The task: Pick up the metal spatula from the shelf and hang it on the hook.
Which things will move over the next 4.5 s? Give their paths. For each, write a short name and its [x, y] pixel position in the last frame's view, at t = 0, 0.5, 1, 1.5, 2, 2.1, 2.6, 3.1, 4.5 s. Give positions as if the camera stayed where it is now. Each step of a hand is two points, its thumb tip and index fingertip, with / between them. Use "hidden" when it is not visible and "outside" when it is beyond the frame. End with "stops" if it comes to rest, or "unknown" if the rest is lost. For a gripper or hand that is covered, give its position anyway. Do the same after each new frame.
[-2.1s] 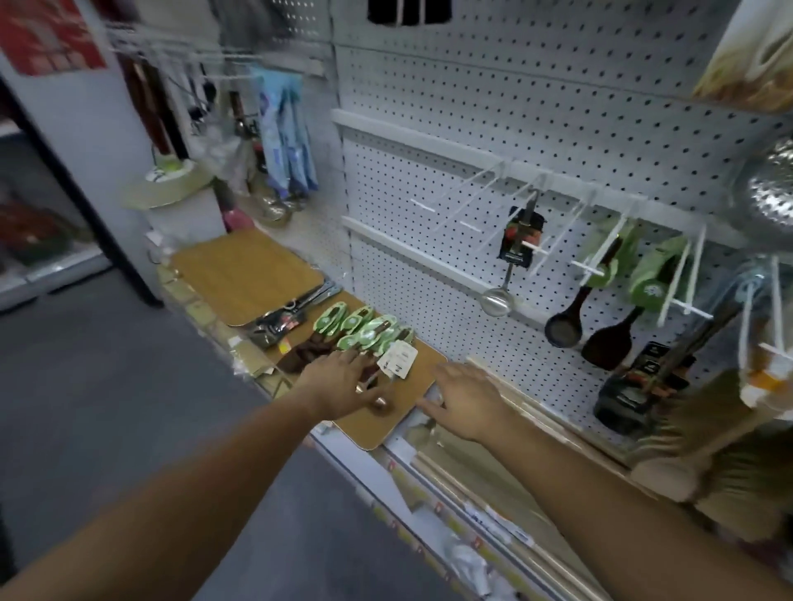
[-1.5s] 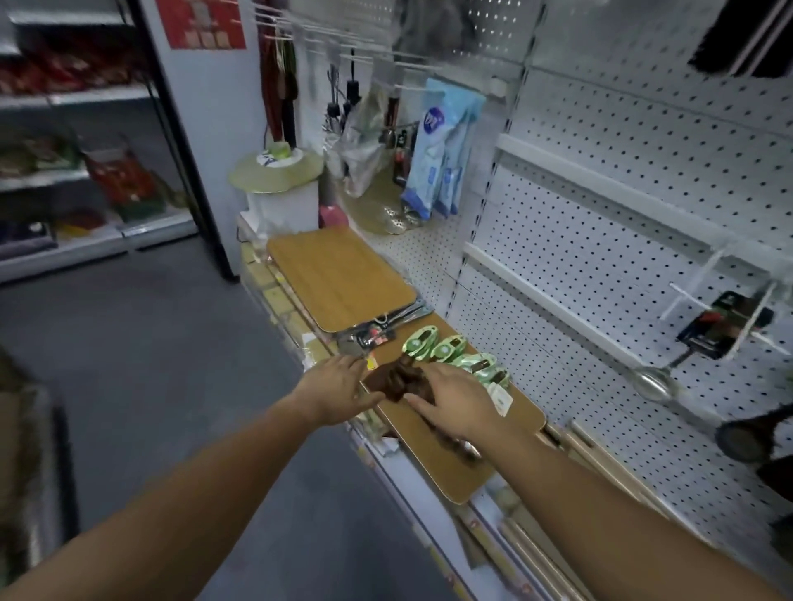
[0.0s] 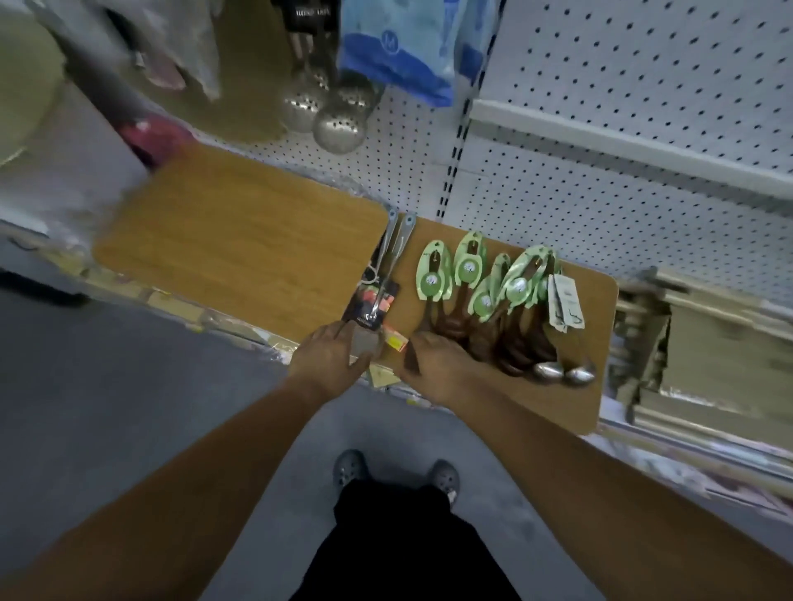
metal spatula with black label: [383, 288] [383, 288] [383, 285] [392, 296] [430, 319] [439, 322] [452, 311] [456, 324] [661, 372]
metal spatula with black label: [369, 280] [369, 280] [369, 280] [369, 280] [373, 280] [374, 280] [375, 280] [391, 294] [480, 330]
left hand: [370, 350]/[350, 321] [363, 332]/[353, 311] [355, 325]/[355, 309] [352, 323]/[356, 306] [377, 311]/[365, 290] [375, 307]/[361, 288] [378, 307]/[360, 289] [397, 313]/[386, 305] [478, 382]/[478, 355]
right hand: [398, 367]/[413, 340] [379, 342]/[393, 325] [363, 301]/[393, 293] [380, 317]/[386, 310] [419, 333]/[423, 326] [429, 339]/[431, 331] [442, 327]/[443, 319] [446, 336]/[448, 329] [627, 418]/[633, 389]

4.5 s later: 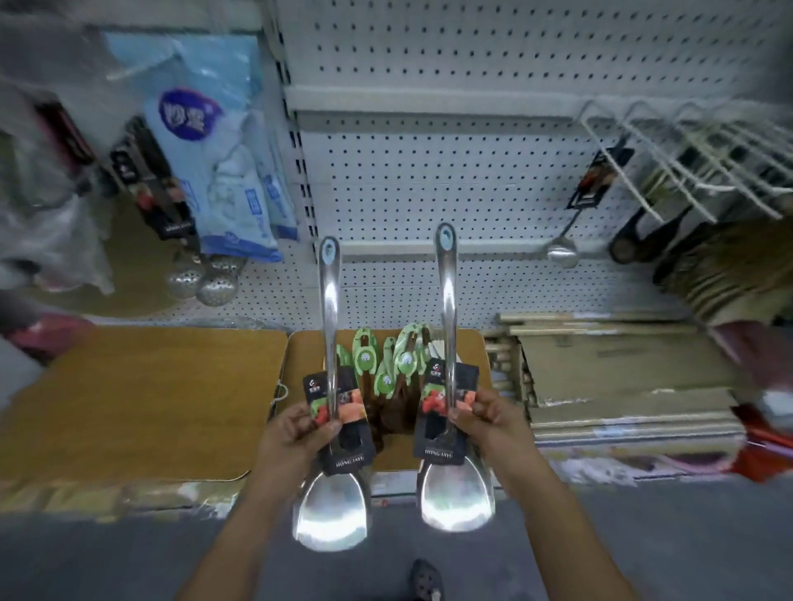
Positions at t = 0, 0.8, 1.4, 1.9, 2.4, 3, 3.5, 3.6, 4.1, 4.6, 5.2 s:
metal spatula with black label: [451, 380] outside outside outside outside outside outside outside outside outside outside
metal spatula with black label: [332, 394] [599, 455] outside outside outside outside outside outside outside stops
left hand: [341, 431]/[338, 412] [602, 515]/[588, 451] outside outside outside outside outside outside outside outside outside
right hand: [447, 419]/[447, 398] [771, 590]/[767, 548] outside outside outside outside outside outside outside outside outside

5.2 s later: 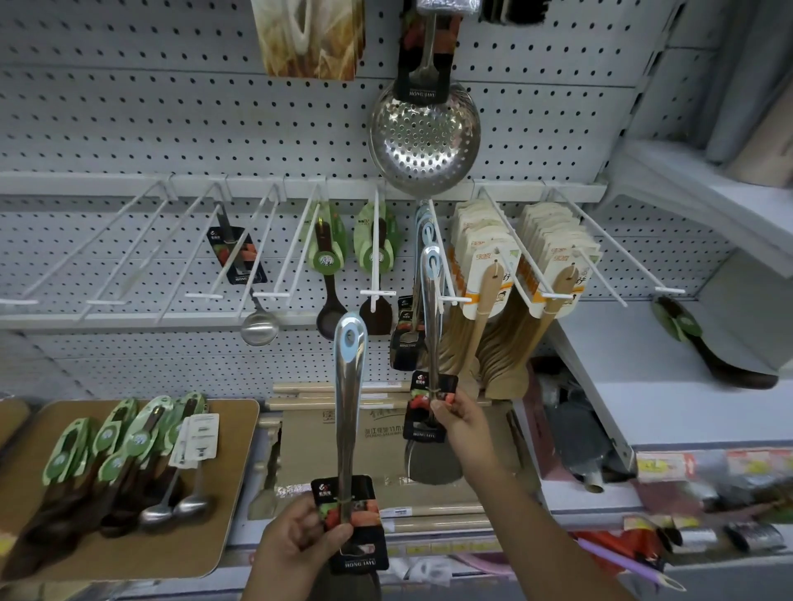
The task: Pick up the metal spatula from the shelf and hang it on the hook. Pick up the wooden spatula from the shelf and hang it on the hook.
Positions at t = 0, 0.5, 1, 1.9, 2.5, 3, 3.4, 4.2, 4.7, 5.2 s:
metal spatula with black label: [432, 369] [417, 323] [424, 298] [424, 298] [424, 298] hidden hidden hidden hidden hidden
metal spatula with black label: [344, 487] [360, 504] [390, 487] [426, 471] [428, 440] [423, 365] [422, 341] [417, 318] stops
left hand: [352, 543]/[346, 504] [375, 542]/[365, 500] [396, 542]/[394, 507] [429, 532]/[435, 499] [430, 480]/[436, 463] [423, 381]/[431, 373] [419, 358]/[431, 350] [301, 415]/[265, 383] outside outside
right hand: [433, 403]/[430, 391] [421, 350]/[420, 351] [438, 370]/[426, 367] [439, 405]/[434, 383] [436, 378]/[434, 362] [430, 311]/[429, 299] [427, 302]/[425, 293] [386, 398]/[394, 369] [130, 554]/[135, 467] outside

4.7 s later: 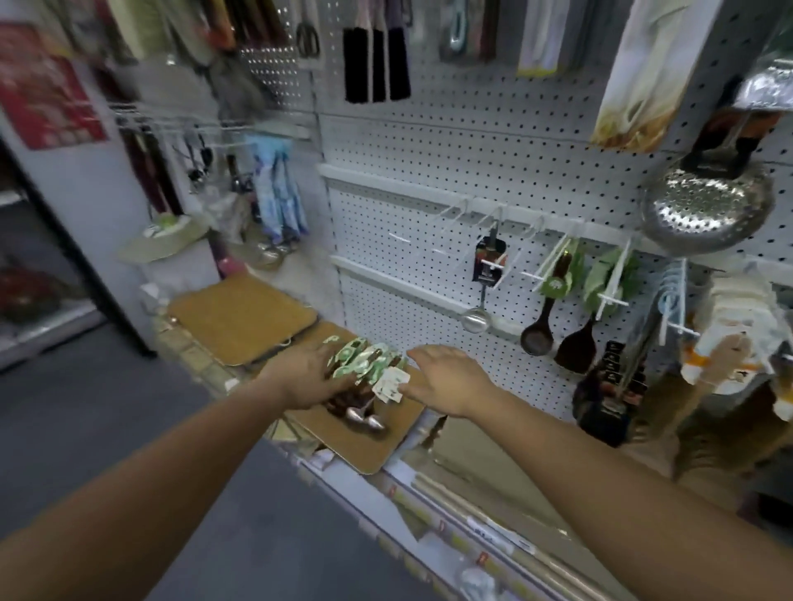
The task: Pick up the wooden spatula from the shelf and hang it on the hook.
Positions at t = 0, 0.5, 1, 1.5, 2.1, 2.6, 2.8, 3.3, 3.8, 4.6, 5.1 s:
dark wooden spatula with green card: [335, 369] [335, 369] [335, 369] [335, 369] [335, 369] [335, 369] [316, 372] [312, 374] [298, 363] [288, 320] [329, 344]
dark wooden spatula with green card: hidden hidden hidden hidden [310, 361] [310, 361] [310, 361] [317, 367] [307, 355] [302, 332] [300, 356]
left hand: [361, 374]/[339, 342] [244, 379]/[235, 348] [260, 351]/[253, 335] [278, 332]/[277, 323] [275, 348]/[278, 342] [297, 367]/[296, 366] [305, 365]/[303, 369] [300, 369]/[303, 367] [286, 359]/[285, 358] [268, 313]/[275, 308] [285, 332]/[292, 323]
right hand: [398, 384]/[408, 348] [268, 385]/[293, 362] [275, 349]/[295, 337] [300, 337]/[320, 332] [289, 362]/[306, 362] [307, 364]/[317, 362] [313, 364]/[320, 364] [316, 366]/[323, 362] [307, 358]/[308, 356] [294, 339]/[306, 341] [293, 368]/[306, 366]

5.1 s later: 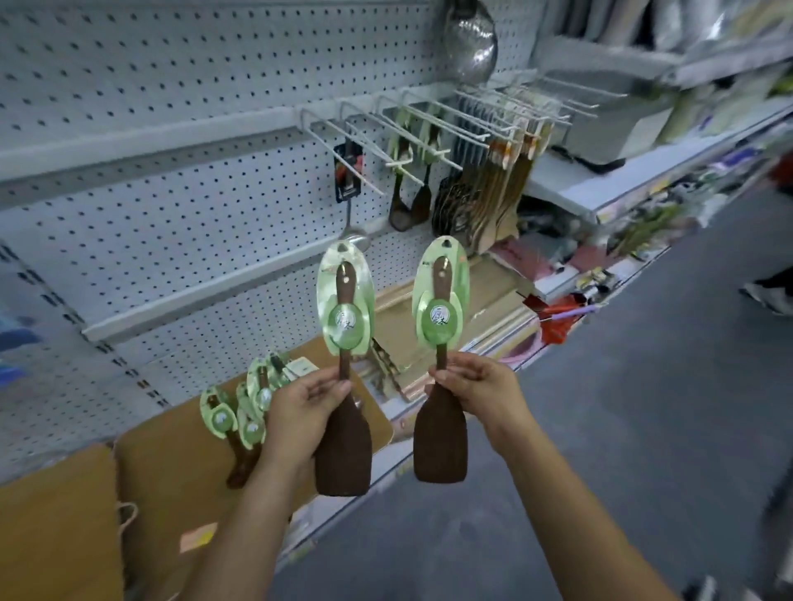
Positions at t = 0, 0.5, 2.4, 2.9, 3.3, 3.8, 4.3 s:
dark wooden spatula with green card: [344, 364] [488, 360] [559, 237] [578, 163] [597, 105] [549, 228] [526, 254]
dark wooden spatula with green card: [441, 357] [592, 357] [632, 195] [651, 130] [678, 85] [610, 207] [550, 219]
left hand: [350, 388]/[347, 370] [507, 385]/[496, 368] [607, 247]/[589, 238] [616, 178]/[608, 162] [650, 105]/[613, 95] [571, 232]/[570, 224] [546, 261]/[548, 249]
right hand: [435, 379]/[438, 364] [585, 375]/[583, 362] [632, 222]/[610, 217] [644, 158]/[635, 143] [669, 107]/[656, 92] [607, 219]/[600, 215] [549, 227]/[545, 226]

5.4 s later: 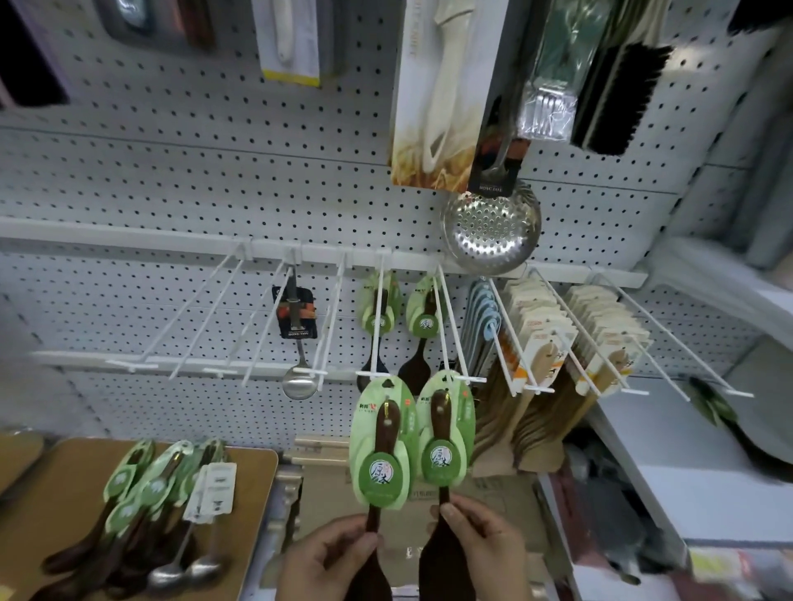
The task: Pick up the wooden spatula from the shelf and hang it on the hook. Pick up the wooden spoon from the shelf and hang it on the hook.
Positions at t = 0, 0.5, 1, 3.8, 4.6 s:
dark wooden spatula with green card: [373, 520] [403, 533] [441, 549] [417, 360] [409, 395]
dark wooden spatula with green card: [444, 498] [426, 373] [429, 350] [415, 349] hidden
right hand: [441, 516]/[436, 505] [423, 387]/[421, 386] [426, 386]/[425, 386] [414, 383]/[420, 394] outside/[225, 521]

